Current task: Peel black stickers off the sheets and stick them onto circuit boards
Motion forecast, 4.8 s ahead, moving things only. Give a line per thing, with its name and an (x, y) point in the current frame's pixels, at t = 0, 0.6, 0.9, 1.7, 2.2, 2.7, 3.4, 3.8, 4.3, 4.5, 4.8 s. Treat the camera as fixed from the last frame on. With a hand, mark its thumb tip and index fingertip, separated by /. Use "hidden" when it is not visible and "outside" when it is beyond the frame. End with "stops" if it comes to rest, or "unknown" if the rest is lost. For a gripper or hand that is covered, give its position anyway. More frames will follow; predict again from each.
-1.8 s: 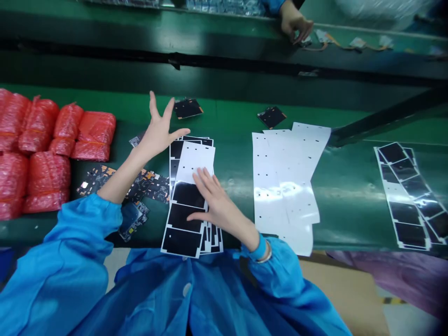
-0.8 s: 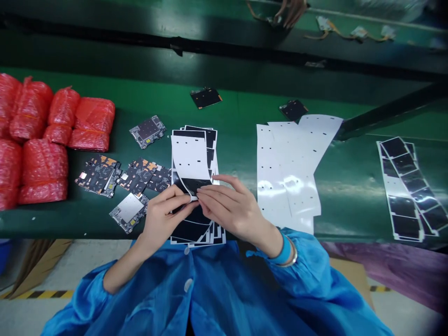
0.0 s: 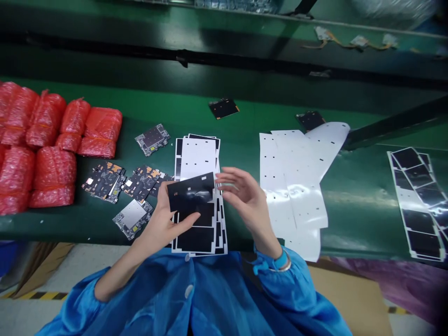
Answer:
black circuit board: (152, 139) (154, 136) (151, 141) hidden hidden (194, 187) (207, 176) (203, 110) stops
black sticker: (192, 196) (231, 172) (231, 171) (199, 197) (206, 201) (208, 200) (201, 184) hidden hidden hidden hidden
black sticker: (199, 217) (199, 217) (199, 217) (199, 217) (199, 217) (199, 217) (199, 217) (199, 217) (199, 217) (197, 199) (194, 204)
left hand: (196, 213)/(197, 205) (146, 141)/(148, 136) (153, 154)/(142, 131) (180, 236)/(150, 160) (181, 235)/(156, 165) (182, 235)/(170, 165) (185, 211)/(199, 203) (191, 139)/(181, 106) (189, 215)/(191, 213) (192, 218)/(192, 221) (196, 220)/(196, 224)
right hand: (218, 193)/(217, 182) (244, 183)/(248, 187) (242, 182)/(248, 186) (220, 206)/(229, 211) (228, 212)/(244, 220) (231, 212)/(241, 219) (235, 193)/(234, 200) (191, 227)/(188, 188) (197, 208)/(194, 185) (198, 215)/(189, 213) (200, 214)/(194, 220)

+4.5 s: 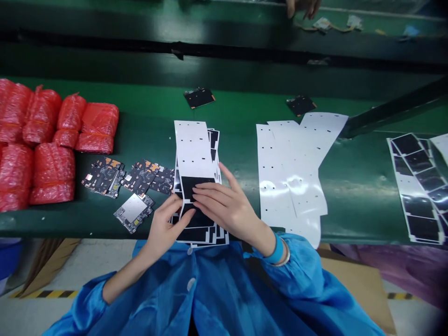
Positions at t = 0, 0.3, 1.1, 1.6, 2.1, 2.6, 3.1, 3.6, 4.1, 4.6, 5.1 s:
black circuit board: (134, 212) (134, 212) (134, 212) (130, 222) (123, 216) (166, 200) (172, 199) (170, 201) (196, 186) (204, 109) (204, 109)
black sticker: (196, 189) (195, 193) (184, 210) (201, 188) (202, 194) (178, 221) (184, 220) (186, 219) (197, 191) hidden hidden
black sticker: (198, 217) (198, 217) (198, 217) (198, 217) (198, 217) hidden hidden hidden hidden (201, 196) (194, 192)
white sticker backing sheet: (194, 175) (193, 177) (192, 175) (192, 175) (192, 175) (192, 175) (192, 175) (192, 175) (192, 175) (195, 164) (199, 164)
left hand: (192, 209)/(193, 212) (196, 210)/(197, 215) (183, 227)/(180, 213) (116, 230)/(122, 213) (129, 228)/(110, 204) (179, 245)/(153, 187) (177, 245)/(156, 184) (180, 246)/(157, 182) (188, 198)/(194, 185) (183, 185)/(181, 173) (182, 208)/(185, 215)
right hand: (198, 205)/(189, 204) (200, 204)/(194, 211) (197, 206)/(204, 206) (215, 194)/(221, 196) (214, 195)/(223, 197) (208, 216)/(209, 215) (217, 212)/(225, 214) (217, 212)/(226, 215) (222, 193)/(222, 188) (198, 204)/(197, 174) (195, 207)/(190, 194)

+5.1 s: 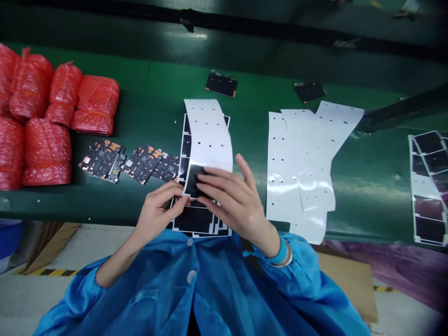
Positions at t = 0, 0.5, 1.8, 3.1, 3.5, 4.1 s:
black sticker: (199, 181) (201, 187) (218, 169) (237, 197) (211, 233) (219, 210)
white sticker backing sheet: (208, 149) (198, 152) (205, 154) stops
left hand: (186, 197)/(189, 205) (196, 201)/(194, 210) (143, 180)/(120, 145) (204, 227)/(175, 119) (205, 222)/(180, 116) unknown
right hand: (200, 197)/(196, 182) (205, 196)/(203, 203) (230, 175)/(237, 180) (257, 210)/(268, 207) (270, 219)/(273, 228) (249, 206)/(266, 218)

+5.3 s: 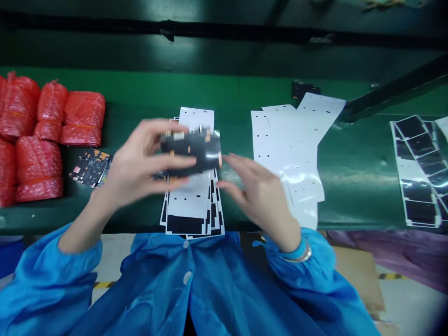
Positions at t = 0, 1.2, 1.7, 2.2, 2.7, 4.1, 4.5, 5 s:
black circuit board: (190, 151) (214, 75) stops
black circuit board: (89, 168) (89, 168) (89, 168) (89, 168) (89, 168) (167, 160) (171, 161) (184, 159)
black sticker: hidden (210, 126) (202, 134) (219, 134) (174, 169) (186, 188) (194, 188) (198, 189)
white sticker backing sheet: (186, 224) (211, 175) (199, 181) (198, 179) (172, 226) stops
left hand: (189, 173)/(195, 159) (192, 178)/(192, 166) (197, 165)/(199, 161) (191, 163)/(185, 147) (183, 183)/(177, 158) (175, 225)/(93, 142) (178, 227)/(102, 140) (180, 222)/(125, 139)
right hand: (206, 187)/(214, 161) (215, 142)/(229, 114) (210, 157)/(195, 150) (238, 129)/(232, 138) (203, 158)/(201, 147) (220, 188)/(227, 188) (228, 187)/(238, 189) (229, 187)/(240, 188)

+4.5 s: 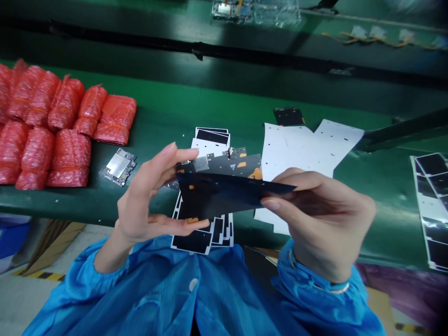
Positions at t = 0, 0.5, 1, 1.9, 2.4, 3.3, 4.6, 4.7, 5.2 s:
black circuit board: (168, 172) (168, 172) (168, 172) (168, 172) (168, 172) (168, 172) (178, 172) (203, 166) (215, 168)
black circuit board: (221, 167) (226, 167) (267, 145) (319, 117) stops
black sticker: (225, 194) (228, 196) (220, 180) hidden hidden hidden hidden hidden hidden
black sticker: (228, 179) (228, 179) (228, 179) (228, 179) (210, 170) (200, 187) (227, 184) (213, 193) (220, 195)
white sticker backing sheet: (194, 229) (194, 229) (194, 229) (207, 185) (201, 192) (206, 191) stops
right hand: (256, 198)/(269, 200) (258, 198)/(271, 200) (256, 189)/(257, 193) (207, 196)/(212, 161) (217, 183)/(210, 188) (218, 182)/(222, 186) (239, 182)/(251, 188) (235, 185)/(248, 192) (241, 199)/(258, 203)

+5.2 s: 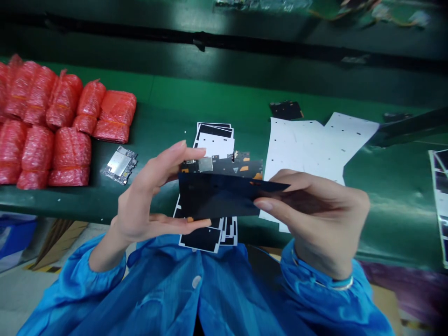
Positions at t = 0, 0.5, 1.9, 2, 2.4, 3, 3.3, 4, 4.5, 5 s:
black circuit board: (221, 168) hidden (275, 100) stops
black sticker: (211, 182) (211, 182) (211, 182) (211, 182) (211, 169) (216, 177) (242, 164) (200, 187) (174, 184) (196, 174)
white sticker backing sheet: (204, 222) (204, 222) (204, 222) (224, 178) (223, 172) (234, 180) (226, 171) (205, 166) stops
left hand: (204, 224)/(178, 144) (208, 226)/(182, 143) (219, 126)/(217, 100) (212, 136)/(207, 117) (203, 190)/(203, 189) (210, 197)/(208, 201) (200, 191)/(190, 174) (196, 205)/(198, 189) (177, 206)/(170, 175) (140, 178)/(128, 160)
right hand: (247, 200)/(266, 204) (253, 203)/(274, 205) (205, 200)/(210, 162) (208, 193)/(212, 161) (212, 187)/(211, 163) (213, 191)/(206, 192) (259, 166)/(250, 169) (220, 181)/(222, 184) (208, 186)/(208, 171) (217, 182)/(216, 186)

